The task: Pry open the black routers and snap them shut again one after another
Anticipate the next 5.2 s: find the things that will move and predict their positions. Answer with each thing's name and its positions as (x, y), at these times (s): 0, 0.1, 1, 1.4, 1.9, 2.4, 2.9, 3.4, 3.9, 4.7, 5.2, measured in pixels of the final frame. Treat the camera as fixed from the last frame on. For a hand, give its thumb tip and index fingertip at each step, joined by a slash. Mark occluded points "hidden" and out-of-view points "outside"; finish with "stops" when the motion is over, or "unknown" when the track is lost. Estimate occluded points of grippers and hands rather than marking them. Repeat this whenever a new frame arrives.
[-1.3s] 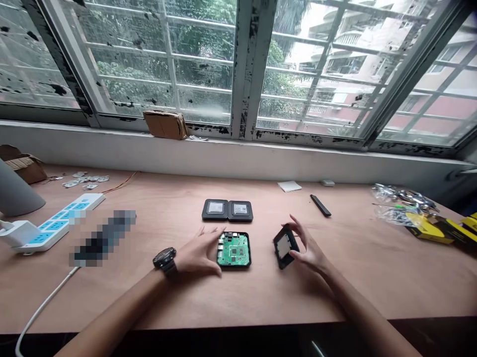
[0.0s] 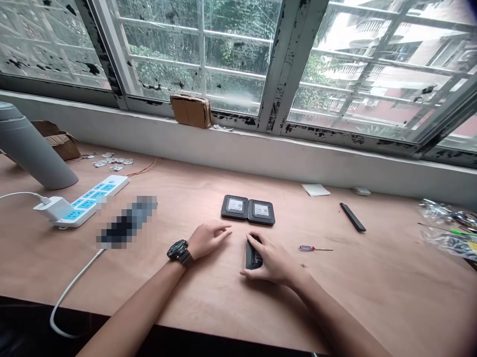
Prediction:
black router: (258, 259) (258, 259) (258, 259) (264, 259) (264, 259) (265, 259) (260, 268) (260, 268) (258, 268) stops
black router cover: (257, 253) (258, 254) (259, 258) (265, 256) (265, 255) (265, 256) (260, 263) (260, 263) (258, 264) stops
small red-handled screwdriver: (312, 249) (312, 249) (312, 249) (312, 249) (312, 249) (312, 249) (311, 243) (309, 236) (278, 238) (278, 234) (253, 238)
left hand: (231, 232)/(233, 228) (231, 232)/(233, 228) (229, 229)/(231, 228) (247, 272)/(255, 264) (250, 286)/(261, 275) (248, 285)/(260, 274) (246, 277)/(243, 248) (247, 280)/(243, 247) (247, 280)/(244, 249) (248, 283)/(245, 250) (250, 292)/(244, 249)
right hand: (244, 277)/(244, 236) (245, 278)/(244, 237) (247, 286)/(243, 236) (272, 286)/(270, 237) (273, 285)/(270, 241) (272, 282)/(269, 241) (308, 243)/(301, 235) (315, 229)/(310, 222) (285, 236)/(280, 230) (286, 224)/(286, 225) (257, 228)/(255, 232)

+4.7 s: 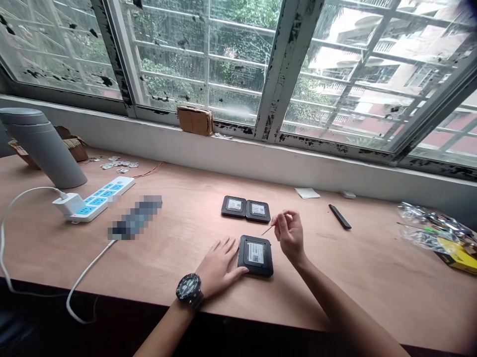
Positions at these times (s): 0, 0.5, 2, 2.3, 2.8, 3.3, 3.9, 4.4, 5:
black router: (256, 258) (254, 259) (200, 227) (205, 206) (219, 202) (235, 203) stops
black router cover: (256, 254) (254, 255) (200, 224) (205, 204) (219, 200) (235, 201) stops
black router: (258, 212) (258, 212) (258, 212) (258, 211) (264, 228) (259, 253) (260, 255) (261, 255) (267, 257)
black router cover: (258, 210) (258, 210) (258, 210) (258, 208) (264, 225) (259, 250) (260, 251) (261, 251) (267, 253)
black router: (234, 206) (234, 206) (234, 206) (234, 206) (240, 206) (257, 208) stops
small red-handled screwdriver: (272, 225) (251, 229) hidden (300, 243) (300, 243) (300, 243) (295, 232) (298, 223) (289, 234)
left hand: (246, 270)/(243, 242) (248, 278)/(243, 242) (216, 240)/(213, 220) (220, 221)/(216, 202) (229, 214)/(231, 202) (248, 215)/(248, 203) (253, 277)/(256, 236) (240, 245)/(242, 227) (263, 276)/(260, 243)
right hand: (279, 215)/(278, 217) (254, 220)/(252, 224) (283, 236)/(280, 232) (259, 232)/(256, 217) (257, 249)/(257, 231) (254, 290)/(250, 262) (294, 231)/(293, 232) (301, 214)/(295, 208) (290, 227)/(281, 221)

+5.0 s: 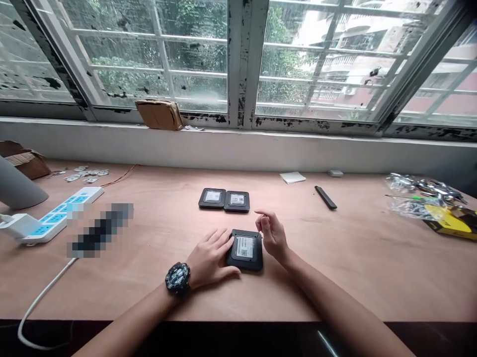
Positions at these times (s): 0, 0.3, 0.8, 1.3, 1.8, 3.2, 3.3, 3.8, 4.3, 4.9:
black router: (245, 252) (245, 252) (245, 251) (246, 251) (246, 252) (246, 249) (246, 248) (246, 249) (245, 250) (234, 249)
small red-handled screwdriver: (261, 226) (256, 227) (254, 227) (238, 223) (232, 220) (291, 233) stops
left hand: (240, 274)/(238, 239) (241, 274)/(238, 239) (231, 256)/(229, 233) (228, 261)/(227, 234) (228, 261)/(226, 233) (243, 271)/(239, 223) (243, 272)/(239, 223) (241, 270)/(236, 220) (242, 271)/(232, 216) (236, 271)/(227, 221)
right hand: (263, 219)/(255, 213) (258, 220)/(250, 215) (254, 218)/(255, 220) (242, 211)/(240, 213) (236, 213)/(228, 209) (245, 235)/(254, 229) (243, 235)/(254, 230) (235, 231)/(250, 229) (236, 232)/(252, 230) (242, 228)/(251, 225)

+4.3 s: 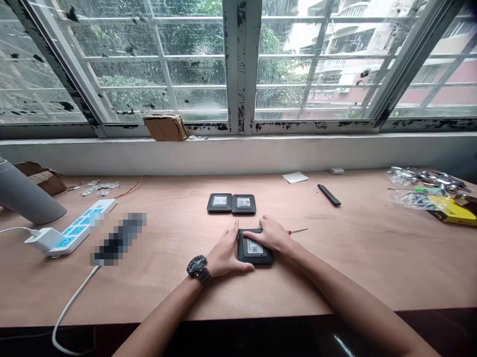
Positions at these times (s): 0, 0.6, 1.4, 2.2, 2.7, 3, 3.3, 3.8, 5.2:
black router: (255, 250) (245, 249) (225, 246) (225, 246) (226, 246) (248, 246) stops
black router cover: (255, 246) (257, 239) (267, 237) (262, 242) (266, 241) (286, 233) (284, 229) (246, 243) (248, 243)
left hand: (254, 270)/(240, 218) (249, 270)/(237, 223) (218, 261)/(213, 235) (214, 271)/(210, 242) (211, 266)/(213, 227) (233, 268)/(235, 226) (223, 243)/(220, 222) (217, 231)/(218, 227) (219, 234)/(221, 231)
right hand: (246, 233)/(260, 231) (252, 228)/(259, 225) (284, 239)/(278, 245) (284, 260)/(277, 219) (278, 258)/(272, 217) (293, 229)/(290, 203) (287, 218)/(278, 196) (232, 261)/(227, 230) (253, 270)/(245, 223)

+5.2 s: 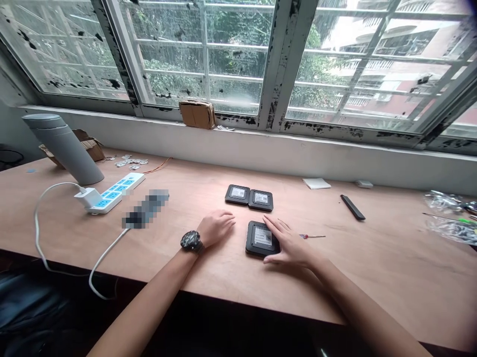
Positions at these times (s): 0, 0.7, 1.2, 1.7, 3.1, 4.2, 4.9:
small red-handled screwdriver: (309, 236) (309, 236) (309, 236) (309, 236) (279, 222) (254, 219) (295, 217)
left hand: (236, 223)/(237, 221) (248, 254)/(257, 250) (248, 254)/(258, 249) (247, 254)/(258, 249) (259, 262)/(254, 230) (241, 239)/(245, 233) (253, 263)/(266, 243)
right hand: (265, 263)/(263, 218) (272, 261)/(266, 227) (271, 261)/(263, 232) (272, 261)/(262, 237) (283, 214)/(275, 211) (260, 211)/(253, 211) (289, 220)/(289, 220)

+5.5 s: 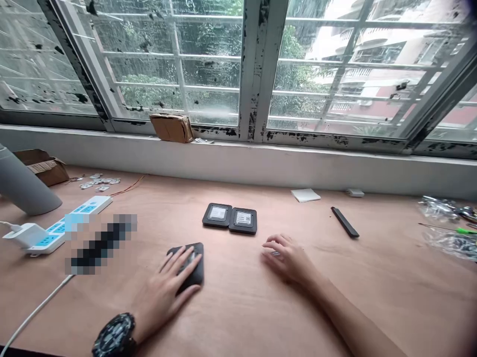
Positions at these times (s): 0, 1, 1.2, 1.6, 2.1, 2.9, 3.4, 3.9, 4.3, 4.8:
black router: (217, 216) (217, 216) (217, 216) (237, 217) stops
black router cover: (217, 213) (217, 213) (217, 213) (237, 214) stops
black router: (184, 267) (202, 213) (210, 211) stops
black router cover: (184, 264) (202, 209) (210, 208) stops
black router: (244, 220) (247, 253) (247, 268) (247, 270) (247, 270) (247, 261) (253, 274) (253, 274) (251, 275) (250, 278)
small red-handled screwdriver: hidden (285, 261) (285, 261) (285, 261) (270, 247) (279, 233) (276, 247) (263, 247) (255, 251) (236, 249)
left hand: (196, 284)/(203, 257) (213, 223)/(217, 211) (221, 223)/(225, 212) (226, 234)/(230, 219) (229, 247)/(238, 240) (223, 266)/(235, 272) (242, 306)/(252, 263) (240, 307)/(252, 264) (235, 309)/(248, 256) (225, 303)/(236, 247)
right hand: (267, 253)/(264, 249) (237, 293)/(238, 261) (237, 314)/(237, 276) (266, 267)/(257, 249) (272, 246)/(272, 246) (281, 236)/(282, 231) (292, 238)/(284, 234) (273, 244)/(266, 240) (268, 241)/(264, 237) (254, 238)/(249, 235)

